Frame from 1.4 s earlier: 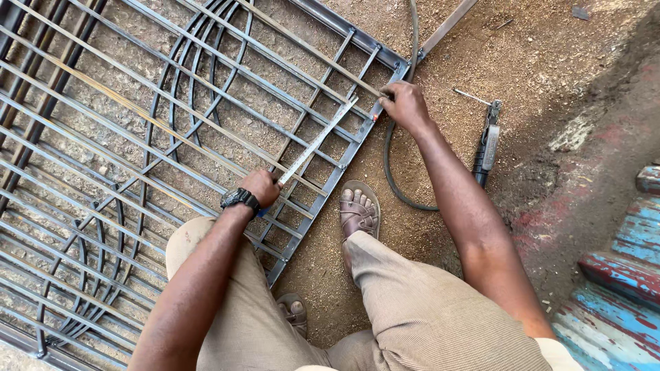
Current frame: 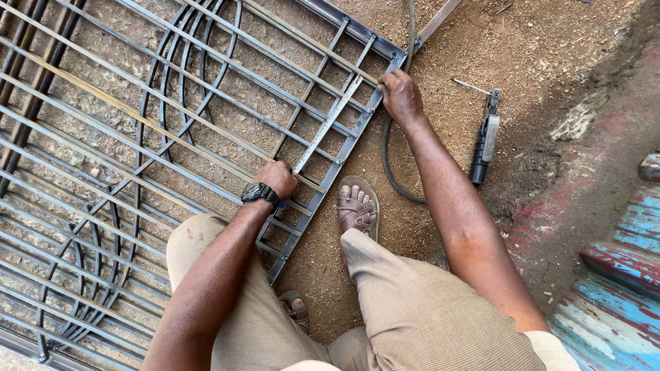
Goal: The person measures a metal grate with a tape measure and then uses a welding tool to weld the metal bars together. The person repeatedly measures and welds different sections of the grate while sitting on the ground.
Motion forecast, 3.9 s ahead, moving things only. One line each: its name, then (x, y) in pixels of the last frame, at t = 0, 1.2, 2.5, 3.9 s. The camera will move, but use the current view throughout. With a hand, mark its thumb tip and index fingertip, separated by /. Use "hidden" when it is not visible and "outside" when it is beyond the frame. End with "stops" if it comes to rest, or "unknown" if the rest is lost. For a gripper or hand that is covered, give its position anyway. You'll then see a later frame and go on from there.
thin rusty square metal bar: (311, 42) (310, 39) (309, 39) (270, 21)

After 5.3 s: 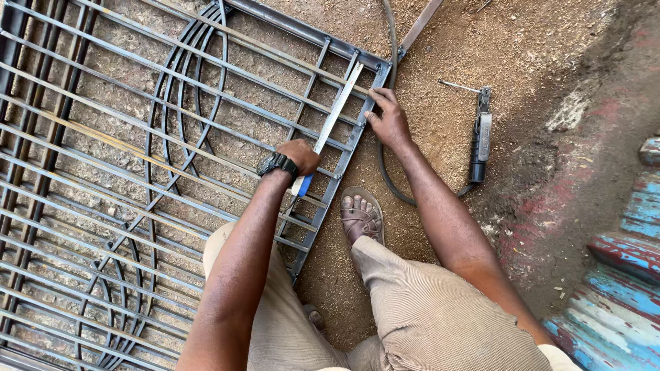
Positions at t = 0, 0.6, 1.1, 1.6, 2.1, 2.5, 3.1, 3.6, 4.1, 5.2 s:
white and blue tape measure: (301, 184) (300, 189) (376, 160) (430, 83) (382, 75) (395, 70) (417, 135) stops
welding electrode holder with rod and cable: (482, 135) (482, 135) (482, 135) (482, 135) (482, 135) (482, 135) (482, 135) (486, 141) (449, 156) (411, 141)
thin rusty square metal bar: (263, 48) (262, 47) (265, 43) (275, 48) (272, 47) (274, 48) (270, 44) (271, 42) (286, 49) (279, 54)
left hand: (307, 157)/(304, 167) (308, 163)/(303, 169) (367, 126)/(351, 118) (348, 85)/(344, 85) (348, 87)/(344, 85) (351, 88)/(345, 86) (345, 89)/(342, 88) (350, 89)/(341, 85) (355, 87)/(342, 79) (340, 73)/(342, 77)
right hand: (366, 115)/(371, 93) (372, 106)/(374, 96) (369, 173)/(369, 147) (423, 81)/(433, 76) (380, 73)/(387, 66) (391, 67)/(399, 62) (431, 129)/(450, 112) (482, 141)/(485, 139) (439, 162)/(448, 150) (393, 174)/(433, 131)

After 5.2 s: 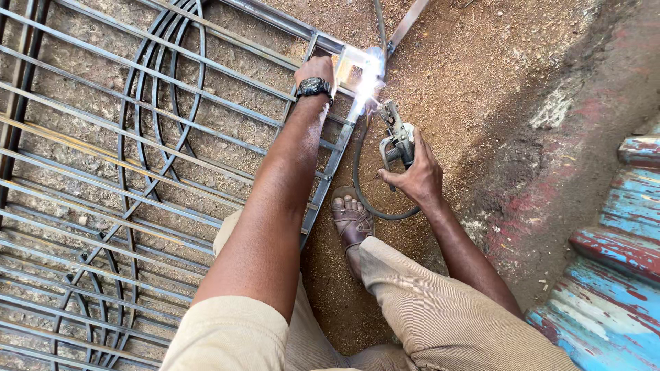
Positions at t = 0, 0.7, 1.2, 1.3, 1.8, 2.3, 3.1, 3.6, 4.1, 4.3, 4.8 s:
white and blue tape measure: (406, 132) (406, 132) (406, 132) (406, 132) (406, 132) (406, 132) (406, 132) (396, 131) (343, 177) (371, 124) (385, 30)
welding electrode holder with rod and cable: (400, 138) (396, 139) (392, 140) (391, 140) (384, 142) (383, 145) (473, 141) (419, 177) stops
thin rusty square metal bar: (258, 47) (263, 50) (265, 50) (263, 50) (266, 52) (267, 54) (289, 69) stops
left hand: (324, 65)/(325, 68) (337, 81)/(328, 72) (338, 82)/(328, 72) (338, 82)/(328, 73) (339, 82)/(329, 71) (337, 78)/(328, 70) (337, 80)/(331, 55) (290, 136)/(289, 131) (335, 165)/(338, 174) (302, 140)/(309, 151) (287, 124)/(286, 130)
right hand: (381, 172)/(422, 127) (380, 173)/(419, 127) (379, 176)/(417, 129) (379, 176)/(416, 129) (380, 176)/(416, 129) (380, 177)/(416, 129) (469, 135)/(490, 129) (392, 144)/(397, 119) (338, 198)/(332, 171) (364, 137)/(350, 128) (379, 49)/(374, 48)

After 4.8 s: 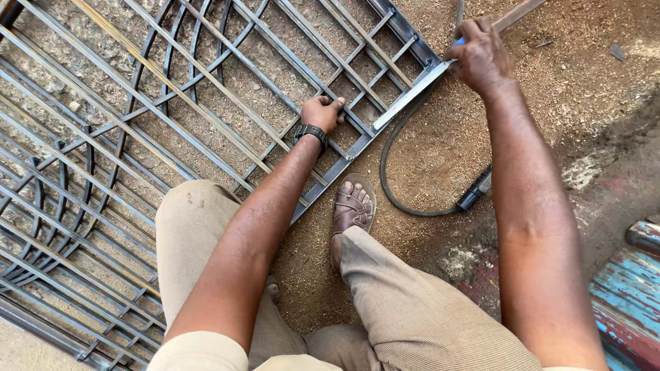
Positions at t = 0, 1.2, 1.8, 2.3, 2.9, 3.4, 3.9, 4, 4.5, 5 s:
white and blue tape measure: (464, 49) (446, 47) (446, 48) (422, 74) (420, 85) (410, 169) stops
welding electrode holder with rod and cable: (481, 187) (481, 187) (481, 187) (481, 187) (481, 187) (481, 187) (495, 166) (495, 167) (435, 195) (380, 192)
left hand: (342, 101)/(338, 107) (339, 101)/(336, 104) (341, 101)/(335, 103) (341, 101)/(337, 104) (342, 101)/(337, 104) (345, 102)/(341, 108) (342, 104)/(338, 111) (341, 104)/(338, 110) (334, 100)/(328, 107) (330, 100)/(322, 106)
right hand: (451, 64)/(447, 62) (437, 56)/(430, 61) (438, 55)/(433, 62) (415, 73)/(412, 82) (413, 92)/(407, 94) (418, 163)/(421, 154) (493, 177)/(496, 179) (500, 172)/(500, 172) (436, 211)/(453, 175) (371, 217)/(408, 183)

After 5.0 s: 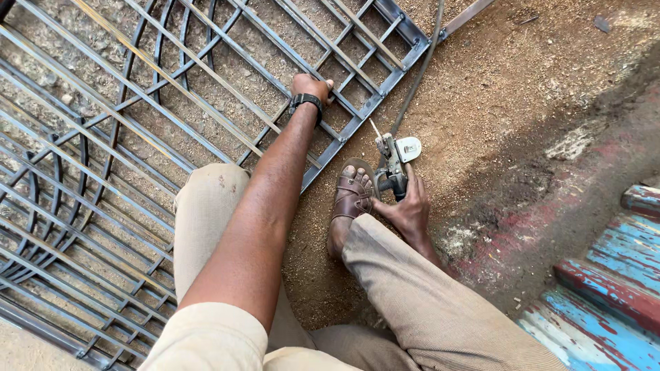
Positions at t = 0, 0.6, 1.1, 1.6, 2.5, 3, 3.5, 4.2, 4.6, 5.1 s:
white and blue tape measure: (408, 148) (408, 148) (408, 148) (408, 148) (408, 148) (408, 148) (408, 148) (400, 116) (316, 118) (409, 51)
welding electrode holder with rod and cable: (393, 165) (388, 160) (385, 160) (384, 160) (384, 161) (387, 162) (492, 154) (454, 191) stops
left hand: (329, 82)/(321, 88) (332, 83)/(325, 90) (329, 84)/(325, 90) (333, 82)/(325, 89) (335, 80)/(326, 83) (334, 81)/(323, 85) (336, 80)/(321, 84) (357, 94)/(348, 106) (289, 100)/(301, 121) (267, 150)/(264, 157)
right hand: (374, 201)/(411, 165) (371, 194)/(409, 158) (370, 194)/(406, 157) (370, 194)/(407, 158) (368, 193)/(405, 157) (374, 191)/(415, 156) (487, 158)/(513, 150) (392, 131)/(404, 103) (321, 128)/(304, 103) (407, 69)/(400, 65)

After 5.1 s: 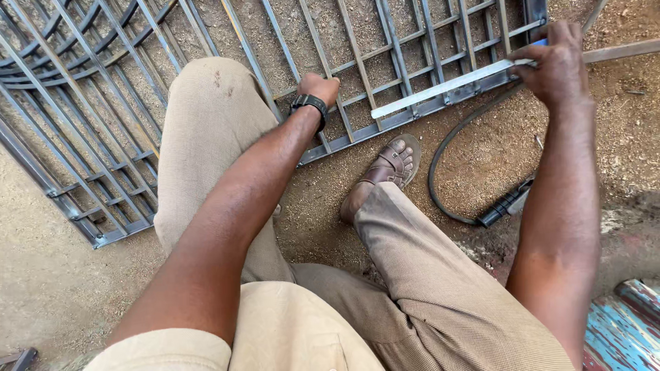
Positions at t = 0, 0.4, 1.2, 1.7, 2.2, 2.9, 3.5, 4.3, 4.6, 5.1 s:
white and blue tape measure: (536, 52) (495, 68) (498, 66) (500, 67) (499, 72) (508, 65) (505, 69) (464, 74) (434, 93) (431, 93)
left hand: (334, 79)/(325, 85) (333, 92)/(326, 90) (335, 91)/(331, 95) (340, 90)/(334, 90) (339, 95)/(336, 98) (342, 83)/(335, 84) (342, 83)/(334, 87) (337, 78)/(330, 76) (342, 81)/(334, 79) (347, 78)/(338, 80)
right hand: (517, 71)/(514, 63) (480, 81)/(480, 78) (485, 78)/(480, 77) (486, 82)/(483, 80) (487, 86)/(480, 81) (494, 78)/(491, 77) (491, 79)/(486, 79) (458, 80)/(452, 82) (430, 97)/(424, 99) (426, 100)/(421, 97)

